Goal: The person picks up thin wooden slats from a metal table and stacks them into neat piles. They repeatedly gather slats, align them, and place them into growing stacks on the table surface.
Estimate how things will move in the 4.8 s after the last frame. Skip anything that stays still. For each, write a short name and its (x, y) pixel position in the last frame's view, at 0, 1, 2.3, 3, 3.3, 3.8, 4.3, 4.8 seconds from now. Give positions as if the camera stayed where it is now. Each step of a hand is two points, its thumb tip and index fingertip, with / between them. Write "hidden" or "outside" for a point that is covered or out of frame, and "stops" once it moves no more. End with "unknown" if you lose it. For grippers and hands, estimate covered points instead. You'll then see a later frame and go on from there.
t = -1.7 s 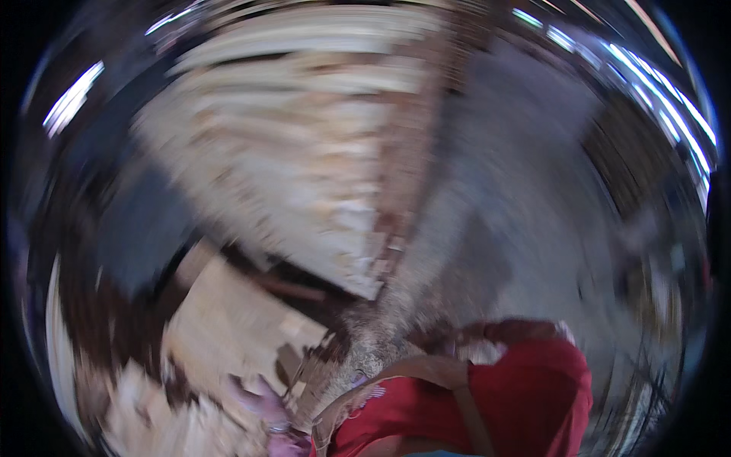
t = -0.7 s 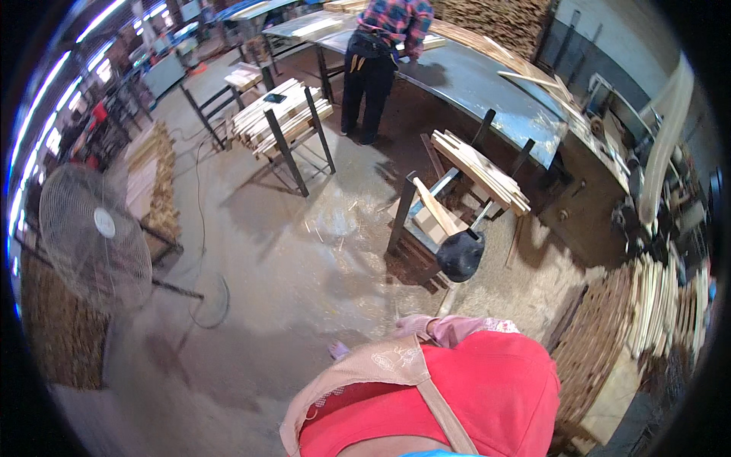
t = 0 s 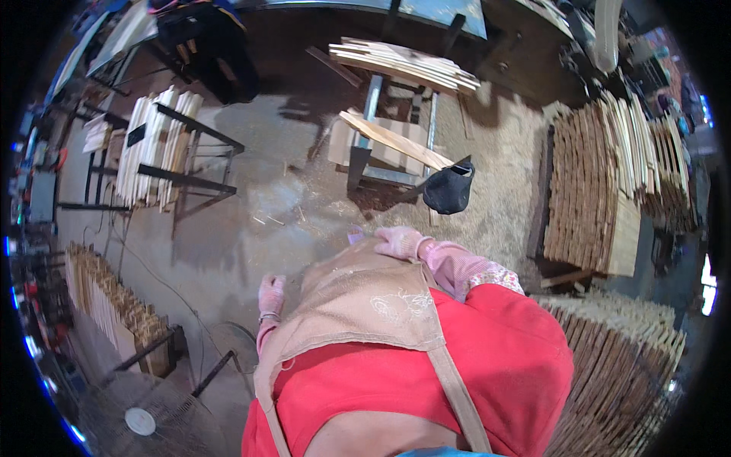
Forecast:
pale wooden slat: (333, 66) (333, 66) (320, 75) (270, 44) (250, 23) outside outside outside
left hand: (278, 276)/(271, 274) (248, 151)/(246, 151) (264, 104)/(262, 94) (255, 109)/(257, 114) (252, 68)/(258, 70) (258, 8)/(262, 9) outside outside
right hand: (376, 250)/(380, 238) (273, 121)/(285, 119) (326, 85)/(325, 89) (292, 79)/(291, 97) (272, 57)/(283, 65) (269, 20)/(278, 22) outside outside

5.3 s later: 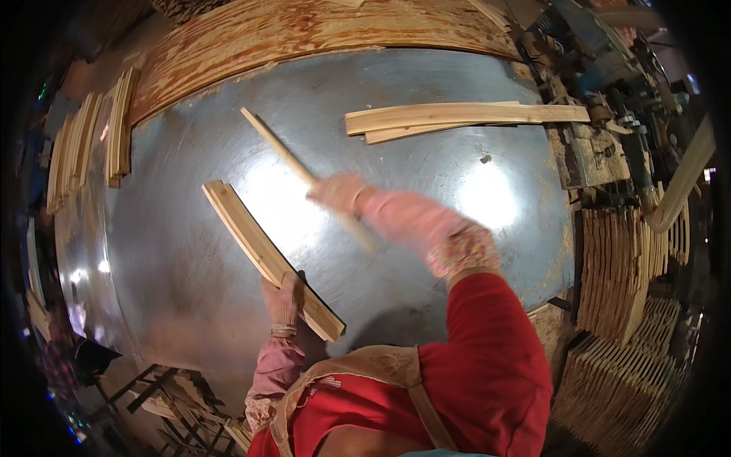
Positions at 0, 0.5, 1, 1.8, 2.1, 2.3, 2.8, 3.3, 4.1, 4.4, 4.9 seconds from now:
bundle of wooden slats: (272, 263) (276, 252) (302, 233) (263, 260) (231, 248) (228, 248) (234, 231) (238, 229) (238, 229) (247, 243) (247, 243)
pale wooden slat: (311, 181) (291, 245) hidden hidden hidden hidden hidden hidden hidden hidden hidden
pale wooden slat: (434, 114) (442, 114) (321, 259) (193, 347) (154, 323) (175, 285) hidden hidden hidden hidden hidden
pale wooden slat: hidden (479, 125) (479, 125) (479, 125) (479, 125) (330, 136) (265, 218) (244, 217) hidden hidden hidden
pale wooden slat: hidden hidden hidden hidden (431, 125) (431, 125) (431, 125) (401, 95) (437, 115) (372, 166) (357, 175)
pale wooden slat: hidden hidden hidden hidden hidden hidden hidden (526, 107) (526, 107) (526, 107) (452, 109)
left hand: (293, 273)/(283, 271) (312, 283)/(271, 270) (335, 278)/(285, 259) (247, 295)/(243, 287) (252, 300)/(226, 282) (250, 303)/(222, 283) (252, 292)/(222, 274) (261, 286)/(227, 268) (260, 282)/(225, 260) (351, 247)/(323, 220) (359, 259)/(331, 239)
right hand: (315, 206)/(317, 199) (442, 125)/(436, 101) (302, 206)/(313, 199) (267, 259)/(276, 248) (252, 285)/(249, 270) (317, 165)/(304, 138) (262, 210)/(278, 203) (402, 118)/(402, 96) (407, 132)/(396, 116) (385, 187)/(373, 164) (454, 100)/(453, 106)

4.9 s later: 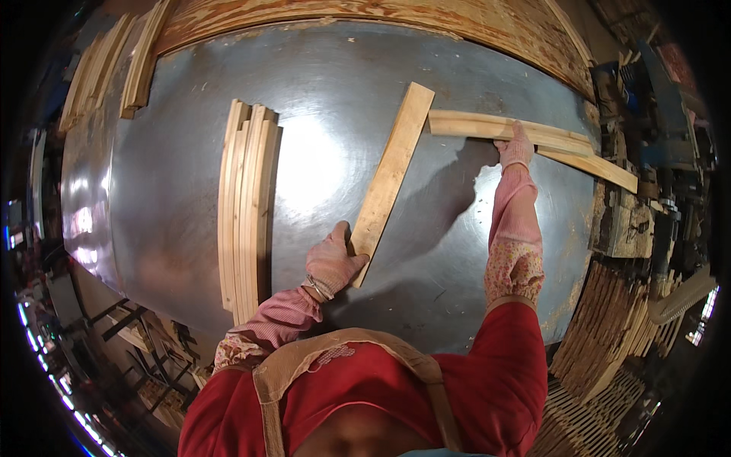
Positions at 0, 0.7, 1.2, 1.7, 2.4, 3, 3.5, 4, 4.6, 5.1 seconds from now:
bundle of wooden slats: (244, 206) (244, 206) (244, 206) (244, 206) (244, 206) (269, 228) (266, 227) (270, 228) (260, 234) (260, 234)
pale wooden slat: (392, 183) (296, 278) (178, 420) (281, 429) (277, 422) hidden hidden hidden hidden hidden
pale wooden slat: (511, 129) (342, 248) (286, 237) (237, 227) (237, 227) (236, 210) (235, 197) (246, 203) hidden hidden
yellowish wooden slat: (588, 166) (588, 166) (588, 166) (588, 166) (588, 166) (588, 166) (385, 124) (347, 229) (238, 255) (209, 214)
pale wooden slat: hidden hidden hidden hidden hidden (572, 177) (572, 177) (572, 177) (572, 177) (400, 142)
left hand: (368, 262)/(344, 232) (318, 312)/(310, 297) (228, 391)/(228, 391) (271, 398)/(278, 392) (260, 363)/(264, 359) (262, 291)/(223, 264) (254, 273)/(222, 256) (257, 271)/(242, 257) (255, 314)/(278, 283) (222, 274)/(229, 259)
right hand: (513, 119)/(510, 123) (334, 237)/(353, 217) (281, 248)/(293, 224) (280, 224)/(308, 208) (296, 277)/(314, 256) (338, 235)/(353, 213) (429, 138)/(427, 113) (355, 223)/(357, 217) (438, 161)/(430, 176) (396, 142)/(398, 154)

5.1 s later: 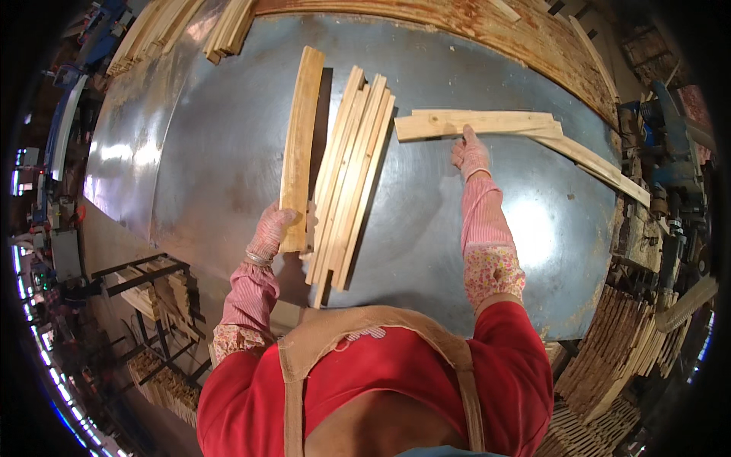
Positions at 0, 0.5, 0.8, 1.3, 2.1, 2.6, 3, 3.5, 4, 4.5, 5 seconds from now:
bundle of wooden slats: (349, 177) (349, 177) (349, 177) (344, 163) (342, 160) (336, 160) (332, 161) (333, 157) (330, 159) (330, 164) (335, 168)
yellowish wooden slat: (299, 149) (272, 20) (263, 12) stops
pale wooden slat: (474, 123) (478, 145) (383, 170) (351, 168) hidden hidden hidden hidden hidden hidden hidden
pale wooden slat: (489, 115) (489, 115) (489, 115) (463, 99) (365, 172) hidden hidden hidden hidden hidden hidden
pale wooden slat: hidden (567, 141) (567, 141) (567, 141) (517, 150) (411, 142) (382, 133) (385, 139) (383, 149) hidden hidden
pale wooden slat: hidden hidden hidden (470, 77) (470, 77) (470, 77) (470, 77) (467, 83) (457, 98) (355, 174) hidden
knotted wooden slat: hidden hidden hidden hidden (533, 113) (533, 113) (533, 113) (533, 113) (533, 113) (533, 113) (378, 187)
left hand: (295, 210)/(302, 200) (240, 42)/(236, 42) (318, 147)/(310, 123) (353, 228)/(325, 180) (347, 228)/(322, 182) (340, 230)/(315, 186) (343, 229)/(307, 188) (343, 229)/(307, 187) (342, 227)/(305, 188) (342, 222)/(304, 186) (343, 218)/(306, 184)
right hand: (465, 127)/(466, 137) (467, 165)/(465, 164) (368, 243)/(381, 225) (437, 108)/(458, 121) (485, 149)/(489, 148) (393, 178)/(409, 169) (408, 139)/(414, 124) (474, 104)/(475, 84) (454, 116)/(461, 94) (449, 150)/(452, 129) (363, 210)/(381, 193)

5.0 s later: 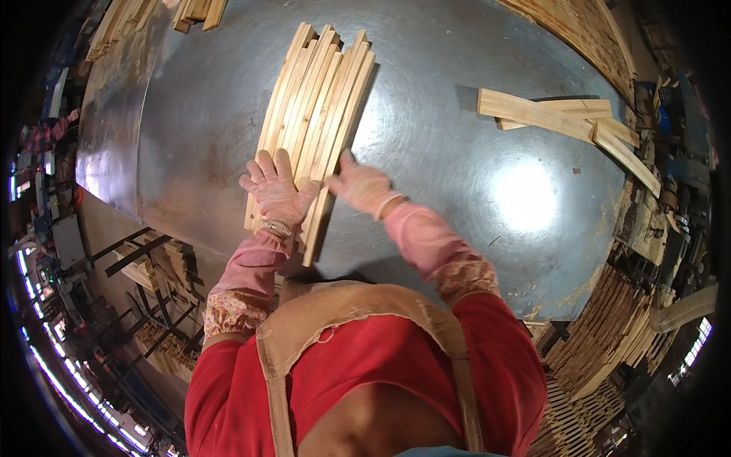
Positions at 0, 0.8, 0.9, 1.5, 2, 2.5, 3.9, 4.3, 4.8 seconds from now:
bundle of wooden slats: (306, 131) (323, 146) (323, 148) (335, 142) (325, 145) (319, 135) (299, 135) (308, 138) (308, 138)
knotted wooden slat: (338, 154) hidden hidden hidden (264, 175) (412, 251) (496, 310) (495, 315) hidden
pale wooden slat: (537, 114) (353, 157) (350, 159) (363, 158) (353, 160) (353, 160) hidden hidden hidden
left hand: (318, 184)/(277, 151) (303, 174)/(272, 148) (290, 176)/(259, 154) (298, 192)/(265, 168) (295, 191)/(264, 166) (293, 185)/(263, 160) (302, 198)/(280, 167) (369, 208)/(361, 174) (439, 165)/(439, 131)
right hand: (339, 174)/(361, 154) (381, 82)/(394, 88) (358, 92)/(380, 91) (357, 50)/(365, 47) (294, 185)/(326, 156) (459, 219)/(429, 192) (490, 311)/(484, 306) (452, 315)/(452, 312) (576, 179)/(584, 184)

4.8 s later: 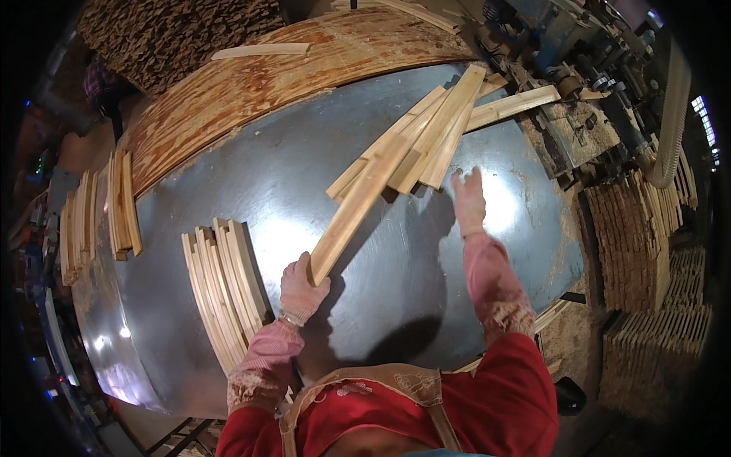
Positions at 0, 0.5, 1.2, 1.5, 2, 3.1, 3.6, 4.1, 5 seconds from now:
bundle of wooden slats: (226, 297) (226, 297) (226, 297) (226, 297) (226, 297) (241, 332) (242, 335) (239, 329) (224, 293)
pale wooden slat: (360, 200) (391, 145) (302, 293) (302, 316) (288, 320) hidden hidden hidden hidden
pale wooden slat: (440, 126) (436, 136) (326, 273) (316, 302) (289, 331) hidden hidden hidden hidden
pale wooden slat: (455, 135) (457, 122) (370, 289) (371, 289) (371, 289) (350, 296) (278, 323) hidden hidden
pale wooden slat: hidden hidden hidden hidden hidden (380, 278) (389, 269) (274, 323) hidden
pale wooden slat: hidden hidden (411, 127) (411, 127) (411, 127) (411, 127) (411, 127) (411, 127) (396, 203)
pale wooden slat: hidden hidden hidden hidden hidden hidden (343, 212) (343, 212) (413, 103)
left hand: (326, 273)/(308, 247) (389, 195)/(368, 180) (333, 333)/(327, 313) (316, 344)/(325, 336) (304, 365)/(294, 352) (237, 358)/(215, 351) (238, 358)/(214, 350) (231, 362)/(209, 355) (368, 209)/(364, 200)
right hand: (454, 180)/(472, 173) (423, 160)/(439, 155) (346, 315)/(352, 283) (348, 326)/(343, 311) (318, 369)/(321, 333) (344, 315)/(366, 295) (389, 294)/(413, 276) (294, 329)/(300, 311) (428, 133)/(425, 138)

